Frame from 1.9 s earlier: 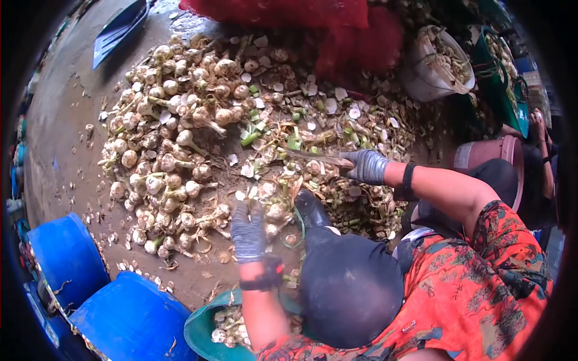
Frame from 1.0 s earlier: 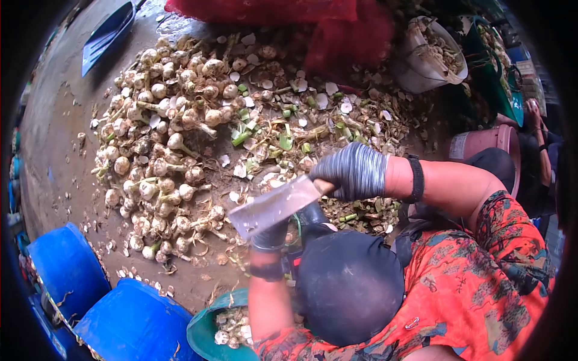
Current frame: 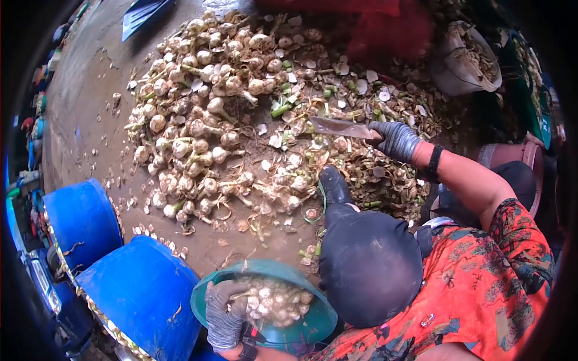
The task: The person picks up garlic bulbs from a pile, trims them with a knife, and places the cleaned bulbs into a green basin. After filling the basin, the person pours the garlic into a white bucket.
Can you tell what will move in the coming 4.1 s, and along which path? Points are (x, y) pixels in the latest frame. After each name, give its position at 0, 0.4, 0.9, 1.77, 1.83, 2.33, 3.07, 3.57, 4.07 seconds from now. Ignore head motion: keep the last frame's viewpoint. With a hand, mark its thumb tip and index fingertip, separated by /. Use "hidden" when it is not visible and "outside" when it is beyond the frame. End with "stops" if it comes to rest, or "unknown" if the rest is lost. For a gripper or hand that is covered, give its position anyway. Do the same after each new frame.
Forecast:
cleaver knife with wooden handle: (344, 129) (337, 140) (292, 173) (310, 161) (309, 161) (311, 95) (313, 148) (314, 184) (341, 137)
garlic bulb: (246, 179) (245, 177) (263, 180) (315, 186) (316, 190) (322, 175) (314, 159) (311, 163) (316, 173)
left hand: (250, 295)/(243, 284) (245, 176)/(233, 184) (289, 179)/(280, 173) (302, 161)/(321, 163) (304, 164)/(322, 170) (311, 169)/(322, 149) (328, 167)/(319, 145) (316, 183)/(311, 166) (341, 178)/(317, 159)
right hand: (370, 142)/(368, 132) (366, 152)/(362, 141) (341, 165)/(333, 158) (345, 165)/(343, 158) (351, 161)/(349, 155) (327, 140)/(337, 145) (341, 145)/(343, 140) (366, 178)/(360, 167) (374, 147)/(372, 140)

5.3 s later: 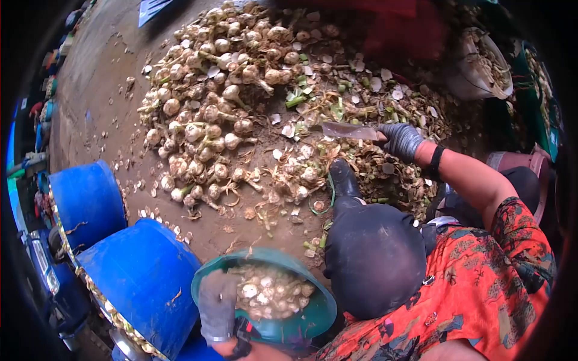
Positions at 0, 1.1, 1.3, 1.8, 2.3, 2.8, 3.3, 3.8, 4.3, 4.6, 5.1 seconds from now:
cleaver knife with wooden handle: (350, 132) (310, 180) (317, 178) (313, 182) (348, 121) (325, 100) (343, 137) (336, 149) (351, 136) (341, 136) (324, 125)
garlic bulb: (239, 175) (299, 160) (306, 159) (308, 157) (316, 165) (323, 145) (269, 197) hidden hidden hidden hidden
garlic bulb: hidden hidden hidden hidden hidden hidden hidden hidden (253, 136) (256, 138) (285, 128)
left hand: (237, 287)/(233, 280) (312, 174)/(306, 161) (321, 174)/(316, 160) (320, 177)/(311, 163) (337, 171)/(309, 152) (304, 146)/(312, 133) (276, 192)/(267, 186) (322, 186)/(302, 168) (233, 158)/(220, 152) (272, 131)/(248, 136) (300, 122)/(283, 114)
right hand: (378, 144)/(379, 137) (356, 172)/(354, 163) (359, 167)/(357, 160) (365, 170)/(359, 159) (375, 131)/(376, 125) (331, 150)/(339, 138) (373, 145)/(371, 140) (369, 161)/(367, 152) (379, 149)/(378, 141) (375, 149)/(371, 141) (358, 132)/(356, 122)

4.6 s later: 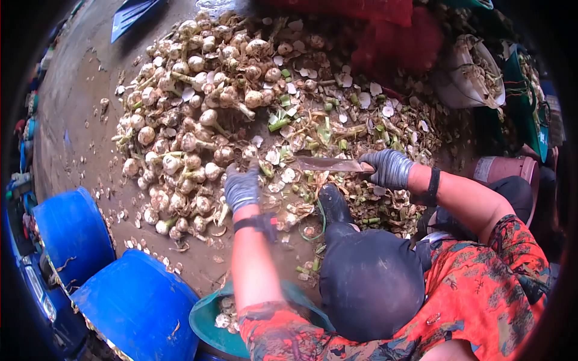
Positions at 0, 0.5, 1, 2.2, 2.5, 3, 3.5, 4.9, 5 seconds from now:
cleaver knife with wooden handle: (331, 164) (314, 158) (317, 195) (352, 148) (328, 161) (317, 175) (305, 225) (314, 191) (334, 168)
garlic bulb: (238, 168) (270, 159) (297, 180) (268, 257) hidden hidden hidden hidden hidden
garlic bulb: hidden (229, 202) (229, 202) (229, 202) (229, 202) (243, 191) (294, 194) (298, 198) (289, 207)
left hand: (256, 161)/(230, 166) (287, 154)/(267, 144) (318, 192)/(314, 192) (278, 260)/(270, 249) (231, 263)/(216, 251) (255, 190)/(241, 182) (297, 213)/(294, 207) (322, 193)/(315, 180) (295, 207)/(290, 198)
right hand: (368, 178)/(363, 168) (352, 166)/(349, 154) (359, 182)/(357, 175) (380, 167)/(377, 158) (357, 178)/(360, 170) (351, 186)/(349, 174) (359, 212)/(349, 202) (358, 197)/(350, 180) (365, 183)/(364, 173)

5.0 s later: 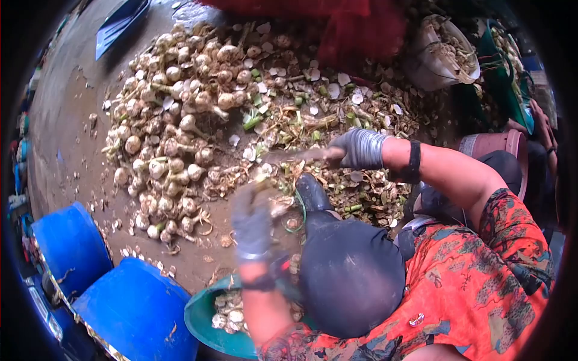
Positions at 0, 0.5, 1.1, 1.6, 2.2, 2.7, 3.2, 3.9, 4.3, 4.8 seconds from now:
cleaver knife with wooden handle: (303, 155) (296, 163) (300, 165) (298, 159) (277, 133) (292, 112) (358, 110) (421, 90) (388, 108) (347, 132)
garlic bulb: (195, 171) (195, 171) (193, 171) (245, 188) (292, 168) (285, 157) hidden hidden hidden hidden
left hand: (264, 193)/(260, 186) (282, 228)/(269, 213) (216, 184)/(203, 174) (231, 178)/(236, 173) (300, 168)/(296, 163) (302, 170)/(288, 148) (268, 173)/(267, 156) (450, 34)/(426, 5) (244, 166)/(234, 160) (151, 194)/(135, 198)
right hand: (333, 167)/(333, 158) (329, 173)/(326, 162) (334, 172)/(329, 162) (329, 169)/(325, 158) (305, 165)/(311, 151) (297, 145)/(306, 159) (375, 153)/(379, 146) (418, 125)/(417, 134) (390, 147)/(387, 140) (365, 150)/(367, 143)

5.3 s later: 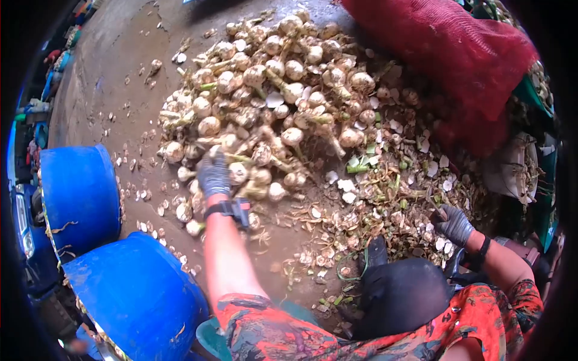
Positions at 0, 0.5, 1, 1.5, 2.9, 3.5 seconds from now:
cleaver knife with wooden handle: (428, 200) (422, 196) (426, 197) (417, 197) (447, 178) (439, 181)
left hand: (221, 148)/(214, 153) (217, 203)/(202, 196) (212, 192)/(201, 184) (265, 172)/(238, 163) (359, 64)/(350, 50) (374, 173)/(362, 146)
right hand: (436, 226)/(436, 220) (429, 212)/(429, 208) (430, 215)/(430, 211) (426, 218)/(427, 213) (450, 198)/(453, 195) (446, 204)/(448, 197)

